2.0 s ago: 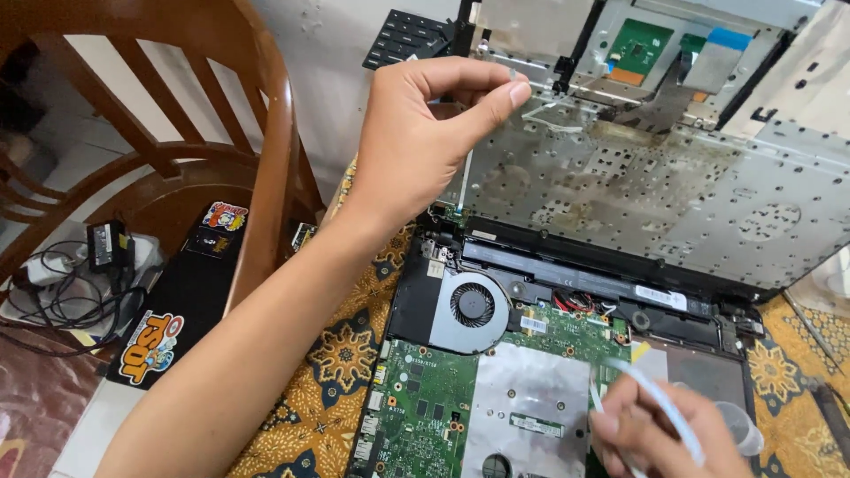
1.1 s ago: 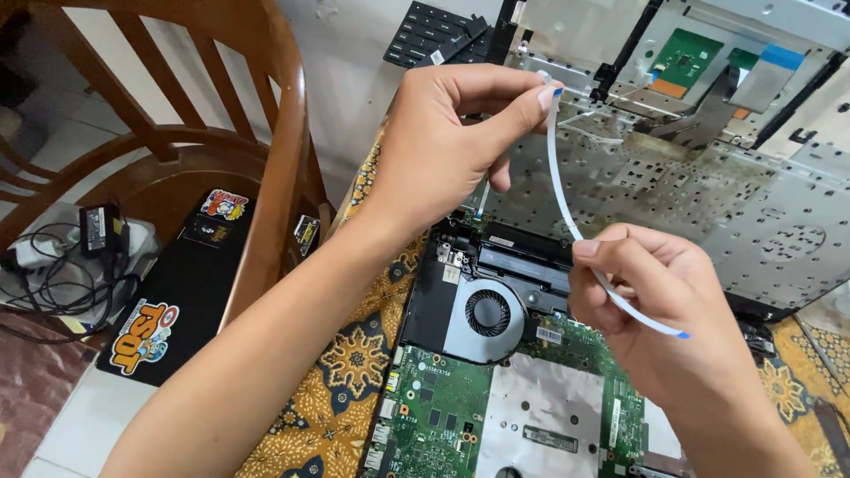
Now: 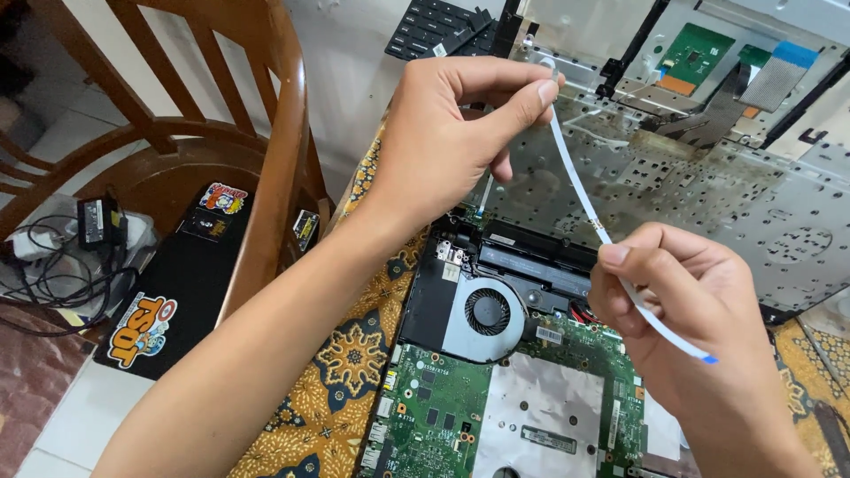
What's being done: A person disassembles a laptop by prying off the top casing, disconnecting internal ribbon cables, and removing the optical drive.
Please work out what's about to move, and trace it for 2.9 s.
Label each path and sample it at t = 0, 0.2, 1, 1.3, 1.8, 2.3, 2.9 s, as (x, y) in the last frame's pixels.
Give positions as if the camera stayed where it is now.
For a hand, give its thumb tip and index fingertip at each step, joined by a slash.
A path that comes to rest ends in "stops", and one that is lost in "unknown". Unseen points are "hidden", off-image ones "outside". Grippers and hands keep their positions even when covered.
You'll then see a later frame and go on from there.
smooth white ribbon cable with blue tips: (600, 231) (602, 236) (587, 258) (567, 255) (538, 249) (530, 240) (553, 251)
long folded white ribbon cable: (487, 183) (488, 184) (545, 89) (544, 85) (541, 87) (540, 73) (544, 83)
left hand: (552, 89)/(564, 87) (550, 92)/(560, 87) (542, 123)/(554, 110) (539, 122)/(550, 110) (544, 124)/(553, 109) (525, 121)/(550, 110) (527, 133)/(551, 118)
right hand: (607, 246)/(623, 286) (605, 251)/(615, 290) (591, 279)/(592, 298) (574, 278)/(571, 287) (539, 237)/(534, 209) (547, 185)/(546, 193) (551, 191)/(544, 212)

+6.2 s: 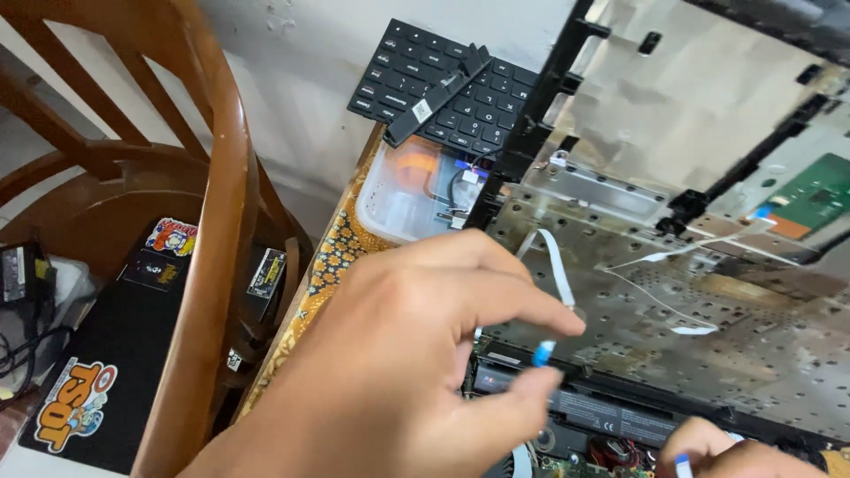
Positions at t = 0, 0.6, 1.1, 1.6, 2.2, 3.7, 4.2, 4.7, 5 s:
smooth white ribbon cable with blue tips: (683, 467) (669, 460) (648, 476) outside hidden outside (800, 234) (771, 220) (771, 209)
crinkled white ribbon cable: (624, 270) (624, 270) (696, 330) (686, 332) (675, 329) (830, 429) (719, 373) (720, 354) (726, 351)
long folded white ribbon cable: (534, 238) (543, 199) stops
left hand: (553, 380)/(578, 333) (557, 389)/(547, 359) (639, 410)/(663, 375) (646, 418)/(673, 385) (726, 463)/(727, 419) outside outside outside outside
right hand: outside (668, 379)/(658, 355) unknown

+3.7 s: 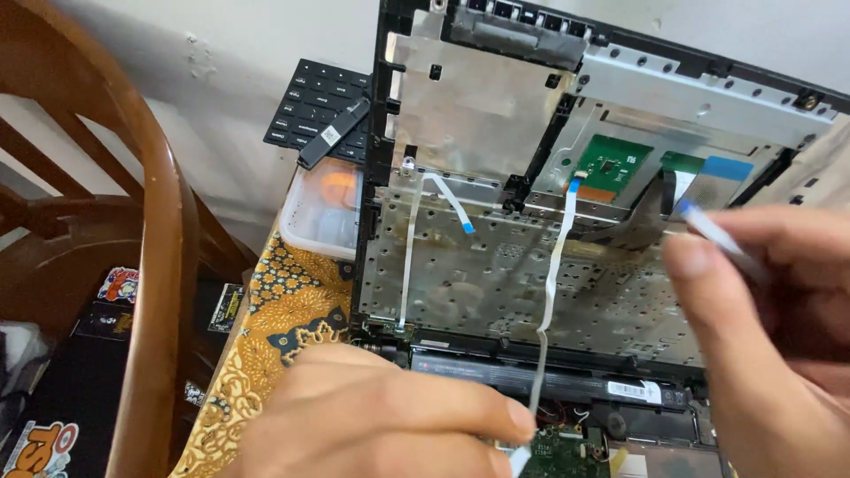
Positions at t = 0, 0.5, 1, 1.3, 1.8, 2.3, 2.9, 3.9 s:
smooth white ribbon cable with blue tips: (737, 252) (603, 199) (585, 191) (585, 183) (619, 236) (588, 222) (593, 252) outside
crinkled white ribbon cable: (546, 319) (551, 313) (555, 300) (559, 296) (545, 310) (548, 305) (524, 316) outside
left hand: (449, 469)/outside (525, 450)/(522, 446) (533, 428)/(525, 432) (536, 426)/(519, 438) (528, 434)/(518, 440) (520, 464)/(519, 456) (500, 456)/(513, 439) outside
right hand: (678, 238)/(699, 221) (592, 169)/(604, 173) (581, 181)/(604, 159) (601, 156)/(636, 165) (611, 205)/(609, 200) (589, 202)/(588, 189) (592, 201)/(593, 209) outside

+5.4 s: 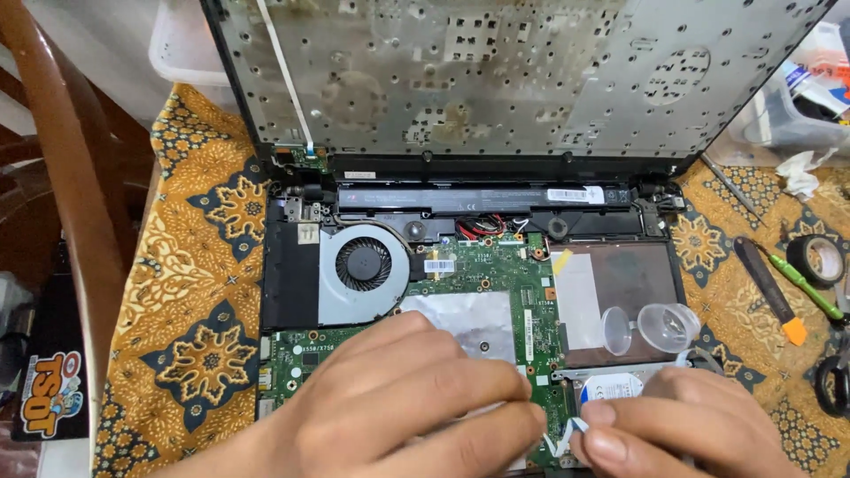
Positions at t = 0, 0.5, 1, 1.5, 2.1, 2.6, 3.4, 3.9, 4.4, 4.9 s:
smooth white ribbon cable with blue tips: (685, 358) (693, 392) hidden hidden (736, 455) (727, 397) (782, 362) (781, 353) outside outside
crinkled white ribbon cable: (563, 442) outside outside outside (546, 406) (545, 380) (564, 351) (706, 323) (837, 193) outside
left hand: (535, 438)/(539, 404) (521, 468)/(555, 456) (525, 460)/(548, 457) (538, 459)/(547, 463) (513, 411)/(506, 406) (500, 383)/(494, 392) (490, 366)/(493, 392) (503, 400)/(510, 424) (367, 225)/(373, 251) (373, 207)/(375, 221)
right hand: (578, 428)/(584, 410) outside/(600, 443) (610, 464)/(582, 429) (598, 465)/(585, 434) (615, 401)/(608, 399) (623, 378)/(612, 390) (671, 339)/(658, 347) (675, 343)/(660, 343) unknown

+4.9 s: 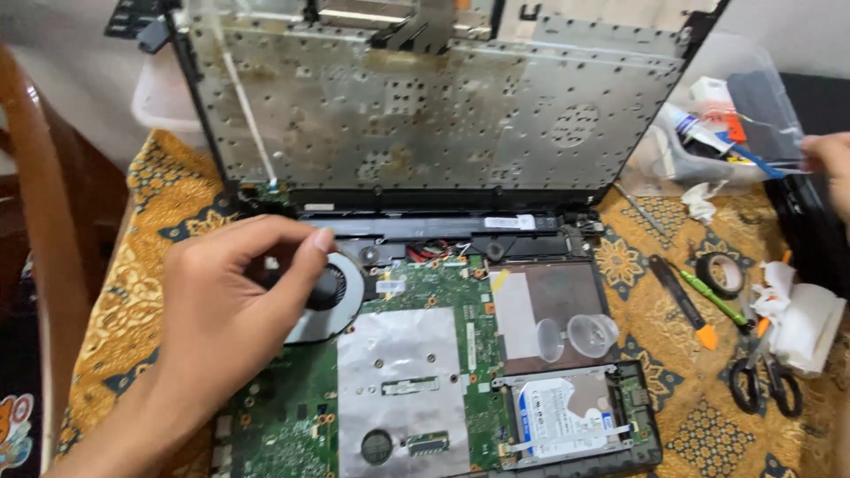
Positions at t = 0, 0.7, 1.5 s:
smooth white ribbon cable with blue tips: (786, 133) (833, 108) hidden
left hand: (325, 237)/(328, 249) (293, 226)/(296, 242) (296, 226)/(298, 241)
right hand: (807, 138)/(806, 154) (775, 139)/(772, 147) (786, 139)/(796, 153)

